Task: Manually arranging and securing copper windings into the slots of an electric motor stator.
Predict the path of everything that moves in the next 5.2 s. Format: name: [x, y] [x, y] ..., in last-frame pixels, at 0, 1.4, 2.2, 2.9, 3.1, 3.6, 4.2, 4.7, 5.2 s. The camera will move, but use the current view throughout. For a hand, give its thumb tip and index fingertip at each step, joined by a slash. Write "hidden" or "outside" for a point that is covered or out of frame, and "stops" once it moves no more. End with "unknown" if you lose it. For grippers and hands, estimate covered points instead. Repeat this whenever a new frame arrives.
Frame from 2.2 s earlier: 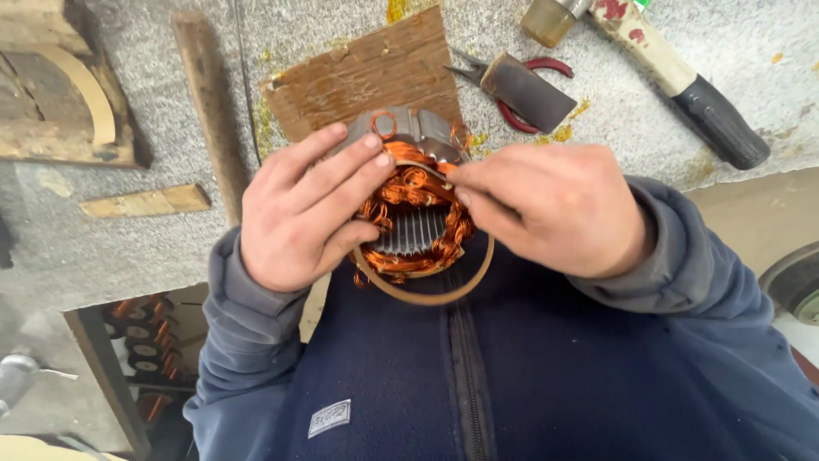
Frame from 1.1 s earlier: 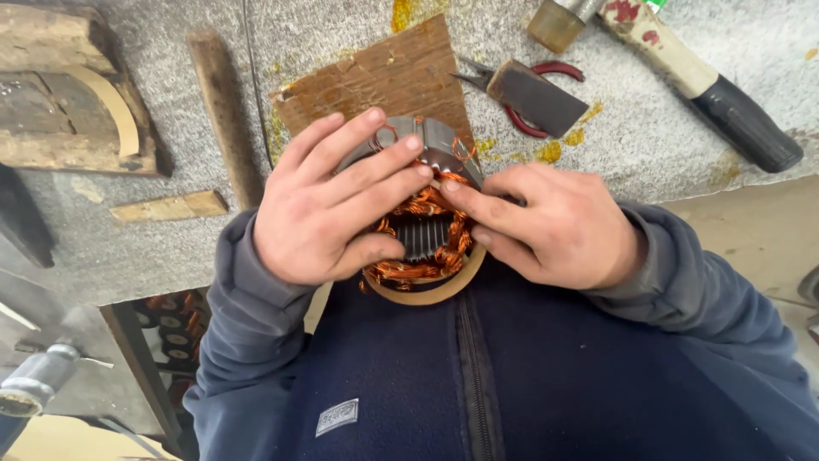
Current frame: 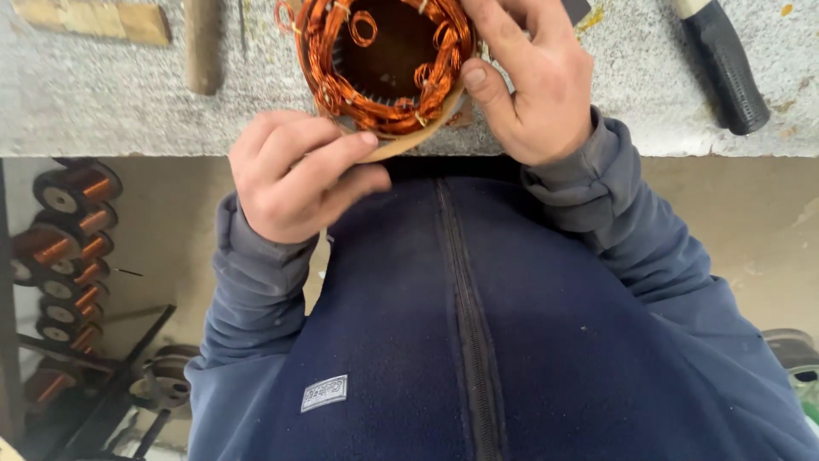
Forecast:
motor stator with copper windings: [386, 51] [444, 39] [444, 39] [444, 39] [444, 39] [420, 45] [464, 35] [466, 37] [456, 51]
tan insulating paper band: [399, 145] [294, 184] [34, 188] [34, 188] [52, 162] outside outside [4, 155] outside
left hand: [386, 179]/[363, 142] [372, 147]/[360, 130] [63, 79]/[29, 50] [185, 152]/[149, 108] [234, 128]/[201, 70] [255, 110]/[222, 67] [249, 107]/[226, 74] [243, 96]/[223, 83] [236, 90]/[215, 78]
right hand: [471, 73]/[473, 4] [455, 129]/[455, 137] [438, 148]/[442, 152] [435, 106]/[428, 104] [334, 149]/[330, 133] [341, 138]/[327, 134] [359, 130]/[340, 128] [364, 129]/[352, 129] [357, 134]/[338, 129]

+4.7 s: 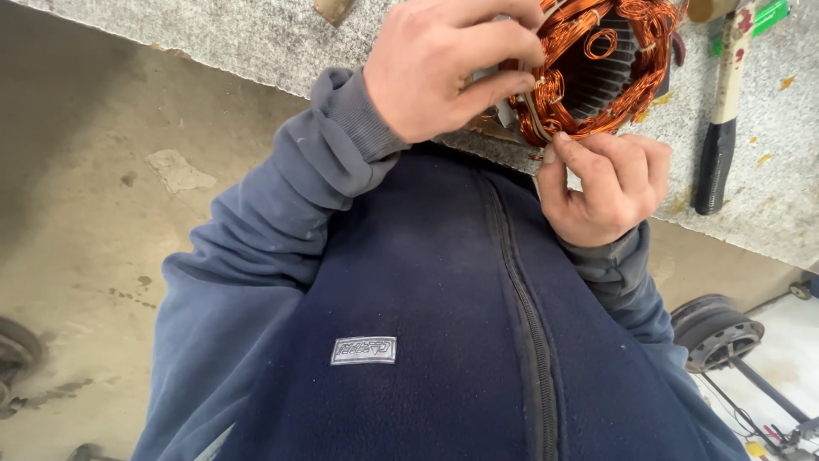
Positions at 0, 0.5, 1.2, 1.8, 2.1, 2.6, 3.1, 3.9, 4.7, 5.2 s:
motor stator with copper windings: [594, 67] [578, 76] [521, 63] [523, 58] [525, 73] [526, 79] [524, 61] [500, 50] [525, 38] [548, 7]
tan insulating paper band: [537, 125] [578, 106] [667, 168] hidden hidden hidden outside [767, 175] outside outside
left hand: [519, 79]/[519, 61] [516, 70]/[518, 53] [479, 129]/[527, 139] [589, 83]/outside [624, 94]/outside [617, 112]/outside outside [500, 151]/[527, 166] [503, 143]/[539, 159] outside
right hand: [559, 142]/[563, 142] [551, 145]/[555, 139] [542, 164]/[549, 165] [614, 159]/[720, 75] [612, 173]/[716, 33] [614, 179]/[731, 40] [656, 149]/[732, 50] [568, 159]/[581, 160] [593, 164]/[586, 169] [768, 6]/outside

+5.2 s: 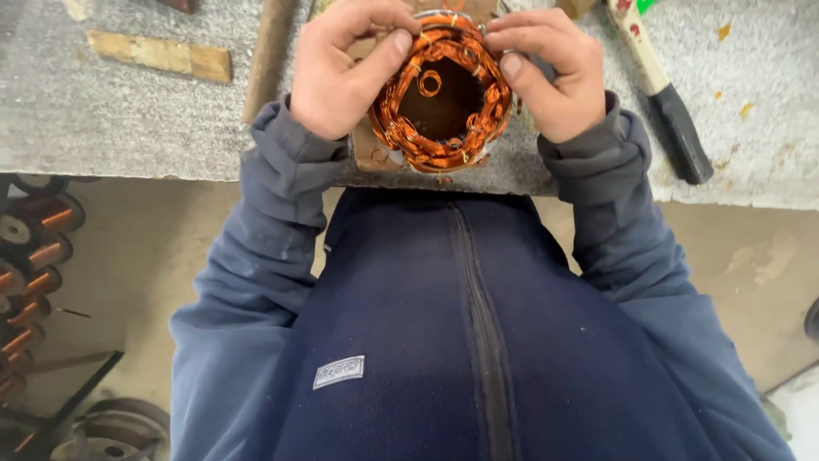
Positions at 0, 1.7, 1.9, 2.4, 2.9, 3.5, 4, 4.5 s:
motor stator with copper windings: [442, 92] [432, 98] [419, 91] [407, 91] [402, 94] [423, 109] [447, 79] [455, 41]
tan insulating paper band: [442, 26] hidden [426, 163] [410, 163] [437, 158] [432, 180] [452, 24] [463, 25]
right hand: [509, 58]/[499, 43] [504, 59]/[496, 48] [503, 69]/[503, 69] [473, 125]/[496, 134] [476, 112]/[491, 129] [506, 120]/[512, 127] [516, 52]/[513, 31] [499, 44]/[489, 23]

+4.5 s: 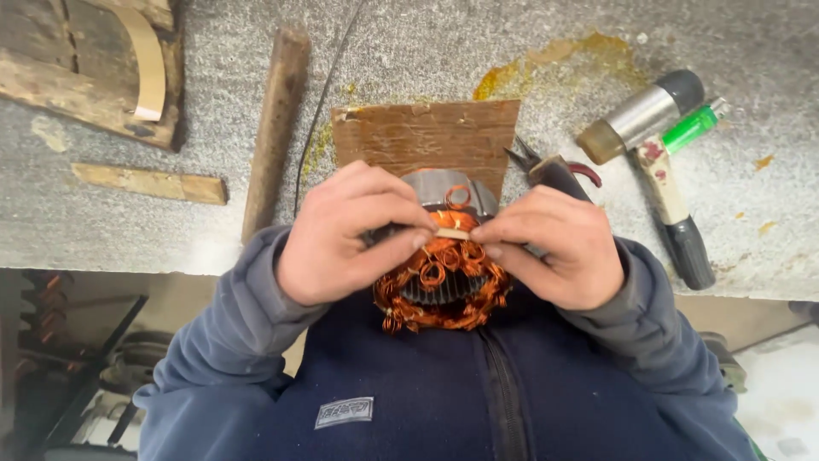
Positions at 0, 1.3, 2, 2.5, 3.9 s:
motor stator with copper windings: [443, 252] [437, 278] [450, 264] [457, 249] [462, 236]
tan insulating paper band: [452, 234] [440, 217] [457, 325] [460, 308] [465, 303]
left hand: [421, 237]/[424, 219] [420, 213]/[427, 202] [411, 200]/[407, 213] unknown
right hand: [491, 245]/[480, 231] [467, 215]/[463, 204] [520, 270]/[508, 217] [531, 254]/[518, 203] [477, 293]/[526, 188]

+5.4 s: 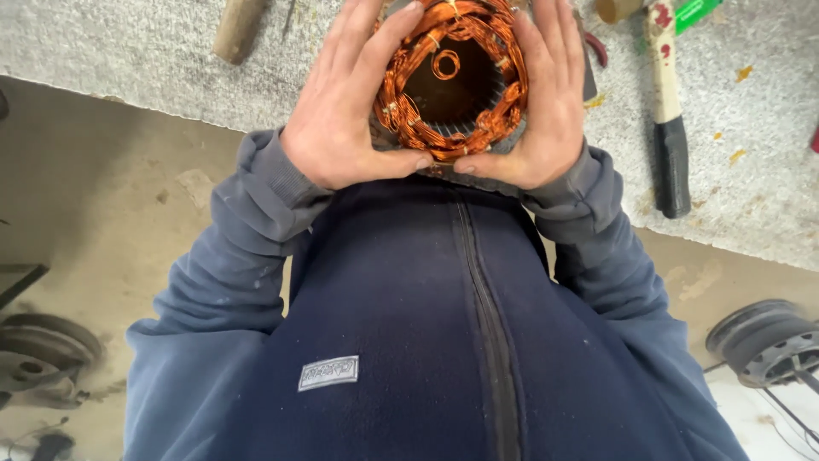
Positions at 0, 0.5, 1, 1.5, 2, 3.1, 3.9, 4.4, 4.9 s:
motor stator with copper windings: [453, 79] [444, 73] [441, 81] [441, 71] [429, 47] [440, 55] [469, 87] [452, 51] [448, 36]
tan insulating paper band: hidden outside [428, 19] [409, 42] [404, 38] [386, 64] [397, 78] outside [365, 37]
left hand: [424, 157]/[401, 21] [415, 162]/[398, 4] [416, 157]/[401, 2] [421, 159]/outside [422, 171]/outside [426, 162]/outside [427, 179]/outside [421, 152]/outside [420, 128]/outside
right hand: [452, 162]/[527, 18] [478, 171]/[522, 10] [437, 21]/outside [445, 40]/outside [459, 21]/outside [447, 12]/outside outside [515, 149]/[513, 113] unknown

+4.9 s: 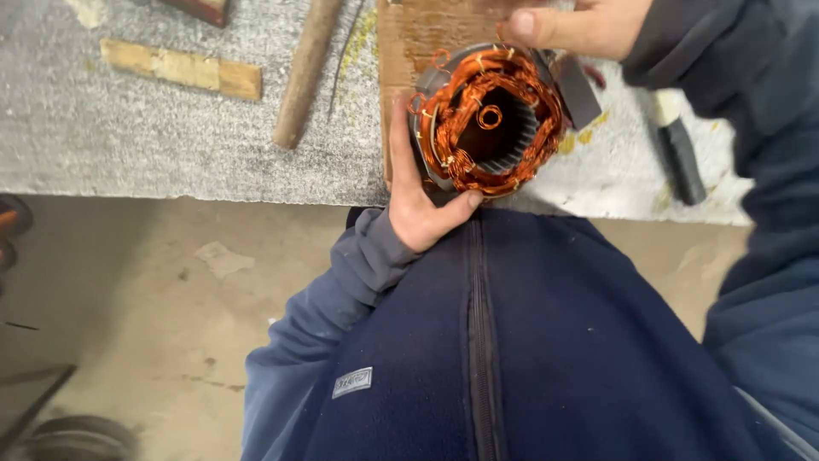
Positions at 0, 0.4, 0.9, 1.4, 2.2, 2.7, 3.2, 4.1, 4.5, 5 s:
motor stator with copper windings: [489, 122] [490, 126] [469, 142] [470, 151] [434, 113] [419, 86] [395, 75] [409, 90] [408, 86] [420, 93]
tan insulating paper band: [426, 134] [427, 122] [443, 95] hidden hidden hidden hidden hidden hidden hidden
left hand: [477, 192]/[396, 95] [466, 196]/[406, 80] [415, 175]/[447, 57] [425, 164]/[427, 75] [379, 108]/[383, 44] [363, 90]/[368, 23] [358, 89]/[363, 33] [366, 81]/[384, 24] [388, 85]/[370, 13] [383, 81]/[366, 2]

